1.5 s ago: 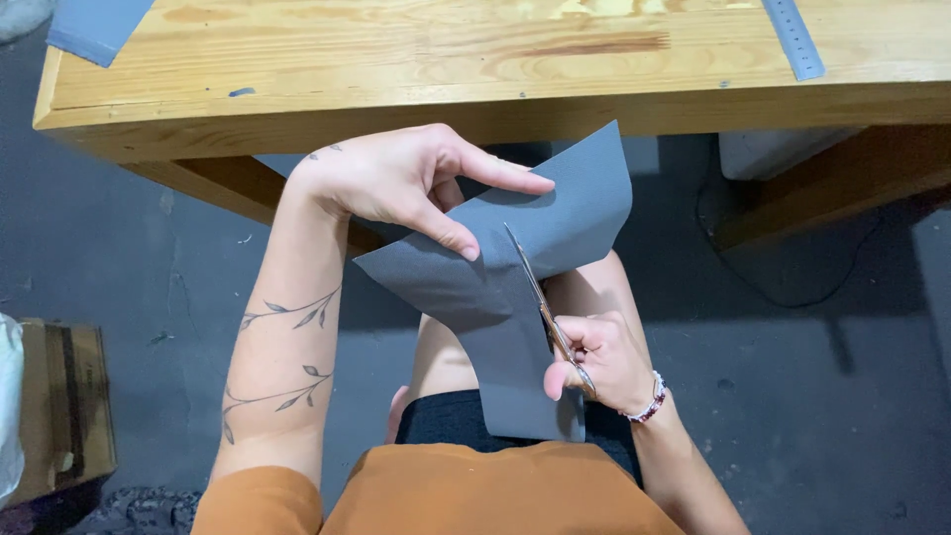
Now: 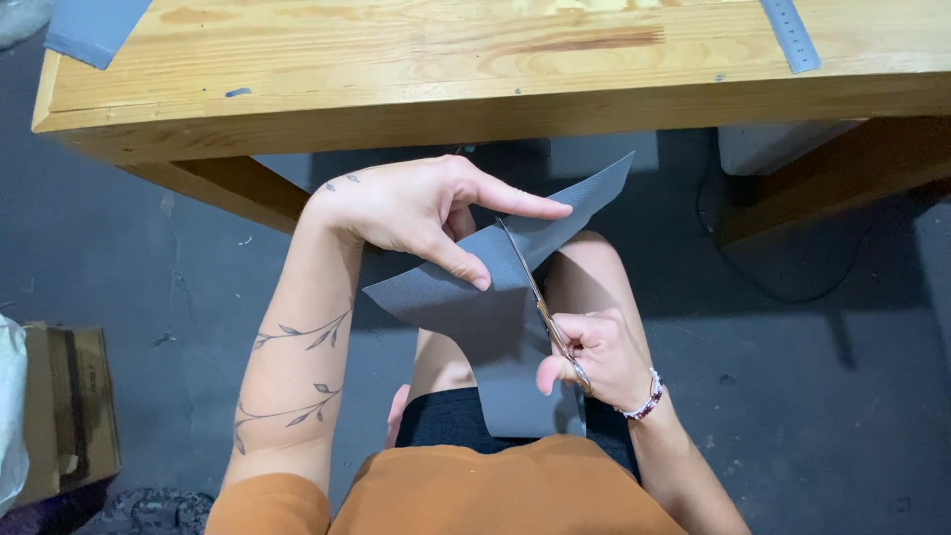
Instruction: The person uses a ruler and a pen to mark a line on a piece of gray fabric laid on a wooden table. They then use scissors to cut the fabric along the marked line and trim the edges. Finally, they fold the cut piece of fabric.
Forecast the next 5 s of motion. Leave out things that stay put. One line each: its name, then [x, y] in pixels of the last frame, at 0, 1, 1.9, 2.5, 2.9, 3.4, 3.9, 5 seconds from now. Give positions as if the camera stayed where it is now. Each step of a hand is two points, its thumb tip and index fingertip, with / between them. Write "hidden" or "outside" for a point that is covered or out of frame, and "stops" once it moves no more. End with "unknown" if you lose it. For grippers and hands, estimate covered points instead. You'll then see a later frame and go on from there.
metal scissors: [544, 312] [585, 20] [540, 18] stops
small gray fabric piece: [498, 305] [488, 316] [502, 305] [592, 257] [595, 184] [610, 129] [633, 144] [595, 272]
left hand: [486, 290]/[564, 218] [464, 269]/[513, 229] [465, 223]/[523, 144] [684, 185]/[697, 78] [616, 178]/[605, 70] [592, 237]/[591, 192] [578, 301]/[584, 272] [546, 201]/[583, 202]
right hand: [538, 385]/[577, 364] [569, 74]/[612, 58] [628, 207]/[625, 207] [612, 174]/[625, 170] [666, 64]/outside [737, 22]/outside outside [626, 297]/[642, 255]

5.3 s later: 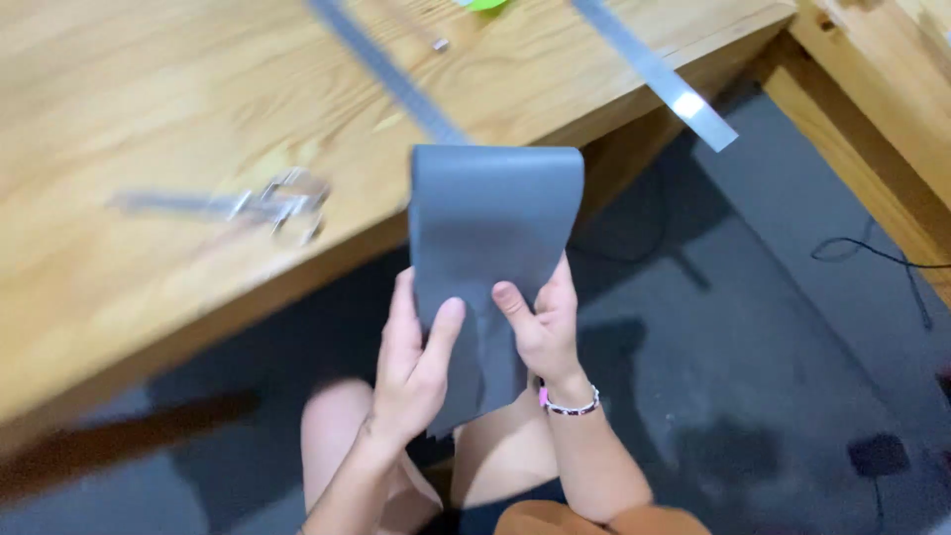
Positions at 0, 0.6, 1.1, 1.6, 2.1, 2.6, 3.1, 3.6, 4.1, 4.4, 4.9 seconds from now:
small gray fabric piece: [487, 260] [679, 96] outside outside outside outside outside outside outside outside outside
left hand: [449, 303]/[447, 257] [638, 66]/[615, 49] outside outside outside [326, 141]/[298, 116] [337, 148]/[341, 134] outside outside outside outside
right hand: [502, 275]/[521, 228] outside outside outside outside outside outside outside outside outside outside

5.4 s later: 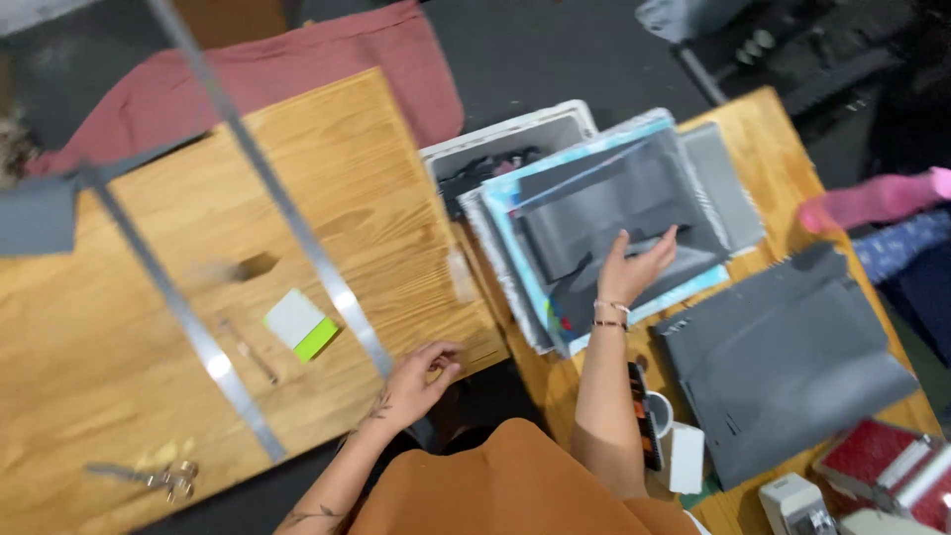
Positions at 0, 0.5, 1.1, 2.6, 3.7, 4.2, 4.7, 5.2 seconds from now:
metal scissors: [153, 479] [153, 479] [175, 470] [380, 206] [384, 217] stops
clear orange pen: [248, 351] [248, 351] [222, 342] [414, 273] [428, 301] stops
white and green sticker pad: [300, 325] [300, 325] [300, 325] [398, 285] [391, 292] stops
small clear pin box: [212, 273] [212, 273] [212, 273] [212, 273] [192, 323] [356, 300] [360, 282] [415, 236]
translucent plastic lid: [461, 275] [461, 275] [461, 275] [461, 275] [461, 275] [444, 256] [378, 278] [414, 232]
left hand: [459, 366]/[464, 349] [270, 420]/[275, 404] [133, 505]/[124, 478] [374, 234]/[375, 217] [213, 331]/[200, 298] [364, 313]/[361, 286] [358, 299]/[363, 269] [344, 311]/[325, 266]
right hand: [620, 237]/[673, 227] [326, 356]/[316, 351] [249, 360]/[244, 346] [429, 301]/[419, 292] [182, 340]/[193, 298] [425, 275]/[450, 264] [334, 296]/[371, 269] [415, 255]/[427, 225]

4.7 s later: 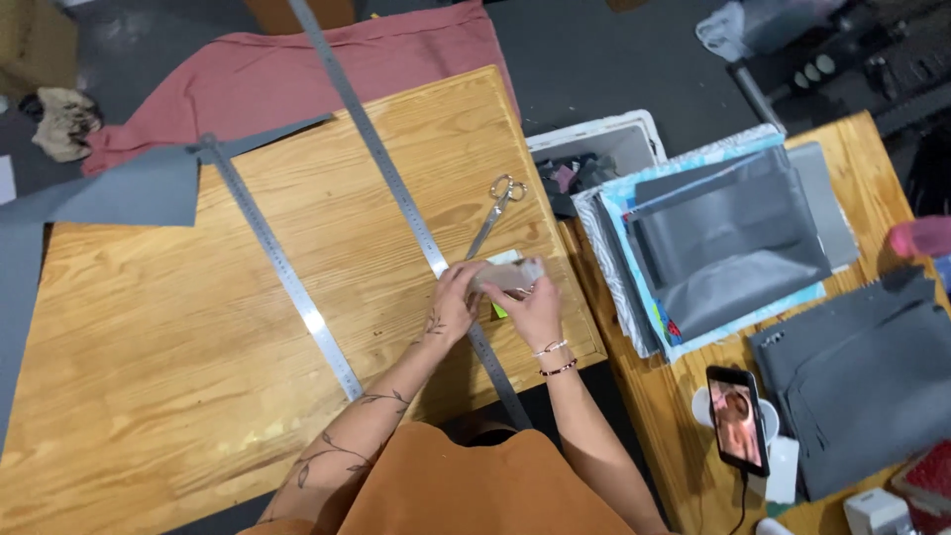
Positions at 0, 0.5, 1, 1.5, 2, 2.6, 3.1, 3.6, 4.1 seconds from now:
large gray fabric sheet: [37, 230] [37, 230] [37, 230] [37, 230] [37, 230] [37, 230] [37, 230] [37, 230] outside
small clear pin box: [493, 276] [535, 235] [533, 249] [533, 249] [533, 249] [533, 249] [533, 249] [533, 249] hidden
translucent plastic lid: [523, 273] [534, 230] [533, 249] [533, 249] [533, 249] [533, 249] [533, 249] [533, 249] hidden
left hand: [479, 293]/[487, 264] [476, 303]/[462, 259] [328, 394]/[333, 378] [210, 472]/[132, 419] [207, 481]/[158, 414] [221, 475]/[161, 406] [199, 486]/[146, 429] [183, 478]/[163, 446] outside
right hand: [482, 288]/[511, 265] [533, 253]/[548, 225] [386, 305]/[375, 301] [266, 363]/[275, 315] [274, 375]/[281, 311] [279, 372]/[264, 330] [276, 371]/[255, 329] [287, 334]/[332, 292] outside

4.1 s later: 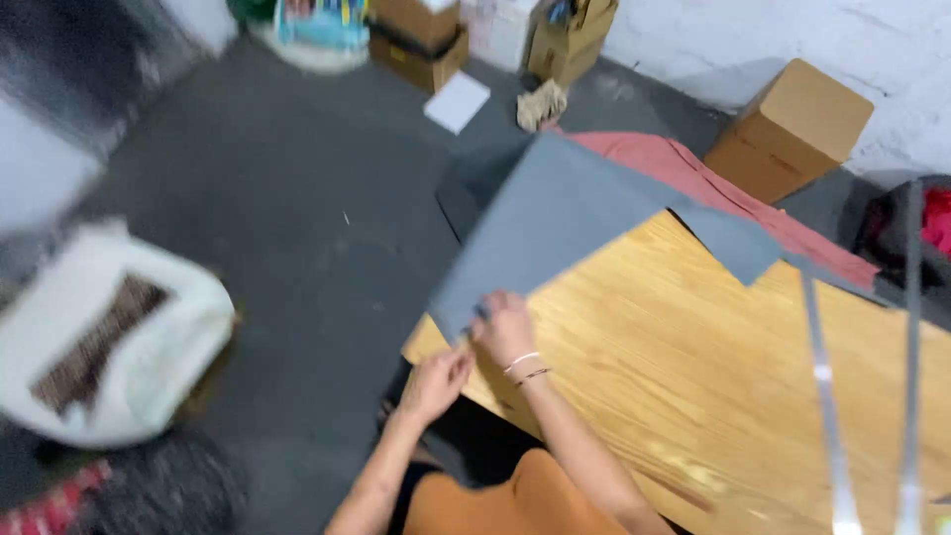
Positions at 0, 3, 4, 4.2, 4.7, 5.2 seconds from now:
large gray fabric sheet: [557, 223] [701, 13] [702, 12] [716, 7] [742, 18] [732, 33]
left hand: [470, 361]/[456, 375] outside outside outside outside outside
right hand: [476, 320]/[481, 308] outside outside outside outside outside

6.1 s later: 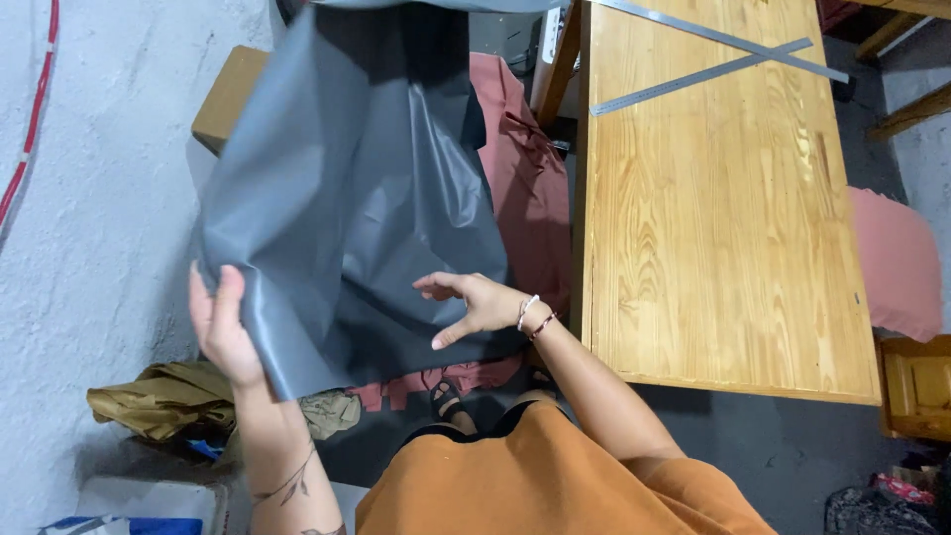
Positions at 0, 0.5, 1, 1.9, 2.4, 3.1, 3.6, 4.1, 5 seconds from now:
large gray fabric sheet: [357, 208] [388, 200] [372, 225] [375, 243] [401, 249] [401, 210] [431, 199] [436, 189] [438, 198]
left hand: [234, 259]/[214, 235] [322, 210]/[329, 200] [283, 191]/[311, 192] [291, 246]/[301, 226] [383, 317]/[324, 277] [363, 248]/[358, 262] [430, 152]/[432, 133] [406, 255]/[347, 207] [365, 333]/[373, 328]
right hand: [437, 351]/[417, 288] [371, 336]/[376, 307] [364, 329]/[370, 318] [365, 382]/[363, 304] [321, 217]/[345, 222] [373, 240]/[386, 203] [430, 211]/[483, 170] [426, 56]/[442, 71] outside/[491, 9]

